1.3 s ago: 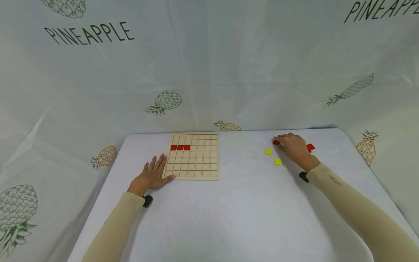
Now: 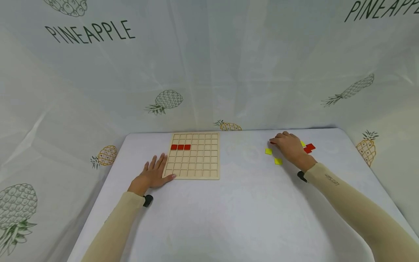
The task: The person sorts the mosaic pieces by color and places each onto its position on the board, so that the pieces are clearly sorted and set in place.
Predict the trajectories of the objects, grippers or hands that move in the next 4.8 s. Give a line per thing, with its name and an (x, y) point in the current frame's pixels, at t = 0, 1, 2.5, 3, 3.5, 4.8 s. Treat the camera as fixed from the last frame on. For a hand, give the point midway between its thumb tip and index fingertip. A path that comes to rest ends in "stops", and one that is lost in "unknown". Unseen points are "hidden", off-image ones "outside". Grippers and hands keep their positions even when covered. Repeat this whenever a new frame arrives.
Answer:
red square tile: (272, 143) (234, 145) (195, 147) stops
right hand: (276, 144) (236, 146) (196, 149) (193, 149) (193, 149) (207, 150)

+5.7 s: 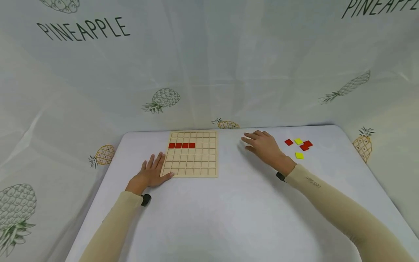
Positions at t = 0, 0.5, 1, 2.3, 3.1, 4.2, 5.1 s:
red square tile: (289, 142) hidden hidden (286, 143) (272, 140) (228, 142) (203, 144)
right hand: (246, 144) (270, 144) (287, 144) (290, 144) (277, 142) (230, 143) (203, 145)

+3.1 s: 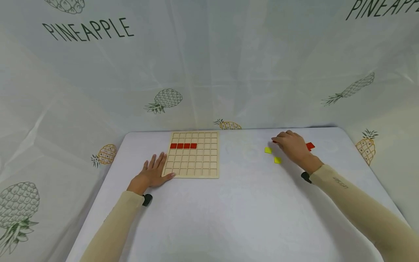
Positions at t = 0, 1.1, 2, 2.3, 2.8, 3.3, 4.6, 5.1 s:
red square tile: (274, 141) (230, 143) (204, 144) (201, 145) stops
right hand: (279, 143) (232, 144) (205, 145) (201, 146) (198, 147) (199, 147) (200, 150) (212, 149)

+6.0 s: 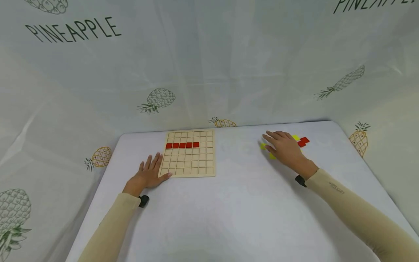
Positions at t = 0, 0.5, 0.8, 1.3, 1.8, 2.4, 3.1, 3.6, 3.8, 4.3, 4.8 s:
red square tile: (301, 144) (301, 144) (301, 144) (300, 144) (300, 144) (299, 144) (297, 144) (298, 146) (298, 145) (291, 142) (258, 140)
right hand: (268, 142) (294, 144) (301, 145) (306, 146) (306, 148) (304, 146) (303, 146) (302, 149) (302, 149) (295, 146) (263, 144)

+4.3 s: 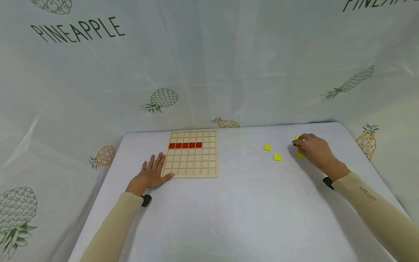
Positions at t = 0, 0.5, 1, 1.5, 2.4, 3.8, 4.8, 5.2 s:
red square tile: (295, 144) (262, 141) (234, 142) (213, 145) (204, 145) stops
right hand: (300, 147) (267, 145) (235, 147) (214, 147) (204, 146) (233, 142) (290, 142) (302, 143)

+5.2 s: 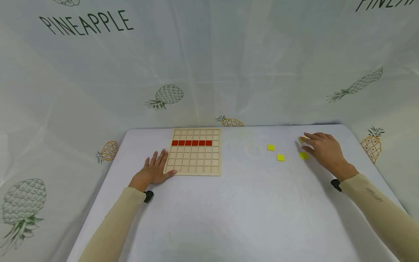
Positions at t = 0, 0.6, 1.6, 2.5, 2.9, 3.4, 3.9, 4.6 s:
red square tile: hidden (314, 142) (314, 142) (290, 139) (272, 140) (253, 144) (236, 146) (220, 142)
right hand: (307, 145) (317, 144) (317, 144) (294, 141) (277, 141) (257, 146) (239, 148) (221, 144)

